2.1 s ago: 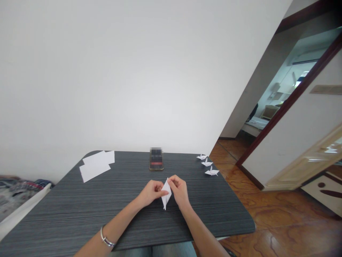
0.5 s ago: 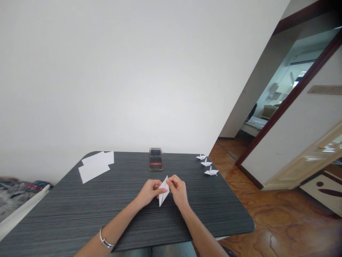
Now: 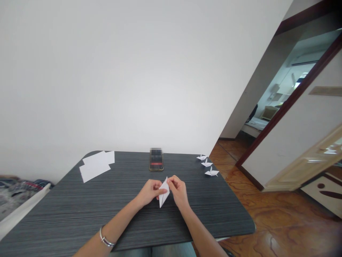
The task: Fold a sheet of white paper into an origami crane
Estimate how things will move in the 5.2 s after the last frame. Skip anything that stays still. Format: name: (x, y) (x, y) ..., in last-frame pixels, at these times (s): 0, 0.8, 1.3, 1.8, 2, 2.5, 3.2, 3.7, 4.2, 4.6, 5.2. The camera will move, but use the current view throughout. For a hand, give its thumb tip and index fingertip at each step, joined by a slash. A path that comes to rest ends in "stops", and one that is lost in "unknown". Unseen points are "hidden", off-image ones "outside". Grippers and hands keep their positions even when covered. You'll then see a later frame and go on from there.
right hand: (169, 180)/(166, 184) (166, 182)/(165, 186) (166, 182)/(165, 185) (169, 179)/(165, 184) (165, 181)/(165, 186) (162, 185)/(163, 188) (165, 183)/(164, 186) (167, 181)/(166, 187) stops

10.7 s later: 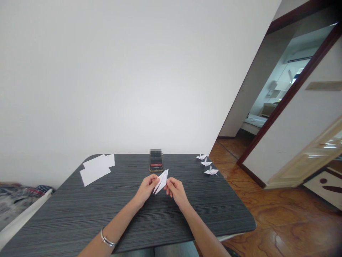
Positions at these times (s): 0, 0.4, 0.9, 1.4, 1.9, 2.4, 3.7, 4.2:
partly folded white paper crane: (161, 181) (162, 182) (161, 182) (160, 182) (163, 183) (162, 185) (160, 189) (161, 189)
left hand: (161, 179)/(158, 183) (161, 179)/(161, 179) (161, 181)/(160, 177) (161, 180)/(157, 180) (162, 182)/(159, 175) (161, 179)/(158, 184) (159, 177)/(159, 182) (157, 176)/(161, 178)
right hand: (166, 180)/(166, 188) (165, 182)/(165, 186) (165, 182)/(165, 186) (166, 180)/(164, 186) (166, 181)/(167, 187) (165, 182)/(166, 188) (161, 190)/(164, 195) (161, 188)/(164, 194)

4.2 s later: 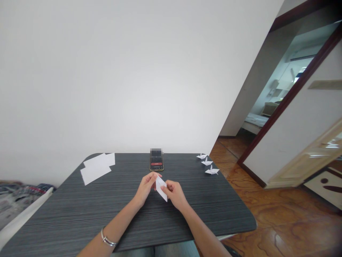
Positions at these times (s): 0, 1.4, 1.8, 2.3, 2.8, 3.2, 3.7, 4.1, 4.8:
partly folded white paper crane: (161, 188) (159, 185) (164, 179) stops
left hand: (157, 175)/(161, 177) (161, 177)/(159, 172) (162, 179)/(163, 177) (161, 179)/(162, 180) (162, 180)/(162, 182) (163, 181)/(160, 182) (163, 182)/(163, 182) (163, 182)/(164, 183) (162, 185)/(162, 185)
right hand: (161, 187)/(165, 193) (160, 188)/(165, 194) (165, 182)/(168, 189) (168, 179)/(165, 183) (166, 181)/(165, 184) (165, 182)/(166, 184) (165, 181)/(166, 184) (166, 182)/(166, 183) (166, 184)/(164, 186)

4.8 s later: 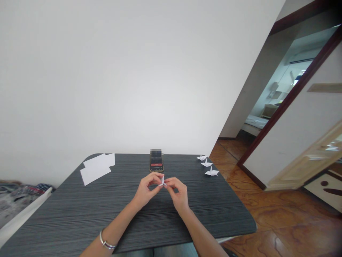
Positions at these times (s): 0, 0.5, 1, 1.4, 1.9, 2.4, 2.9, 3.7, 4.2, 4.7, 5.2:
left hand: (162, 186)/(162, 186) (162, 186)/(162, 186) (162, 187)/(162, 187) (162, 188)/(162, 187) (163, 188)/(161, 188) (162, 186)/(159, 185) (162, 182)/(158, 181) (160, 178)/(162, 177) (159, 179)/(159, 179) stops
right hand: (166, 185)/(164, 188) (164, 187)/(165, 178) (162, 190)/(165, 180) (164, 188)/(166, 182) (165, 186)/(167, 186) (166, 186)/(168, 183) (165, 183)/(165, 184) (163, 184)/(163, 185) (163, 184)/(162, 188) (163, 185)/(161, 189) (163, 185)/(166, 189)

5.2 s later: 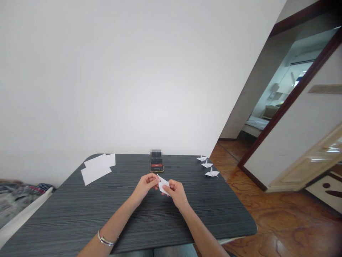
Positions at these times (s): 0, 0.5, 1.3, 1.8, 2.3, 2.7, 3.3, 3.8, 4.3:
left hand: (160, 179)/(160, 181) (161, 184)/(160, 179) (154, 173)/(154, 175) (158, 177)/(158, 180) (164, 186)/(162, 186) (163, 184)/(161, 187) (168, 193)/(170, 189) (165, 186)/(166, 191) (165, 188)/(167, 192)
right hand: (163, 185)/(166, 190) (163, 186)/(166, 191) (163, 186)/(165, 192) (163, 186)/(166, 191) (164, 184)/(167, 187) (166, 182)/(166, 188) (166, 182)/(166, 187) (172, 177)/(172, 181) (172, 177)/(171, 181)

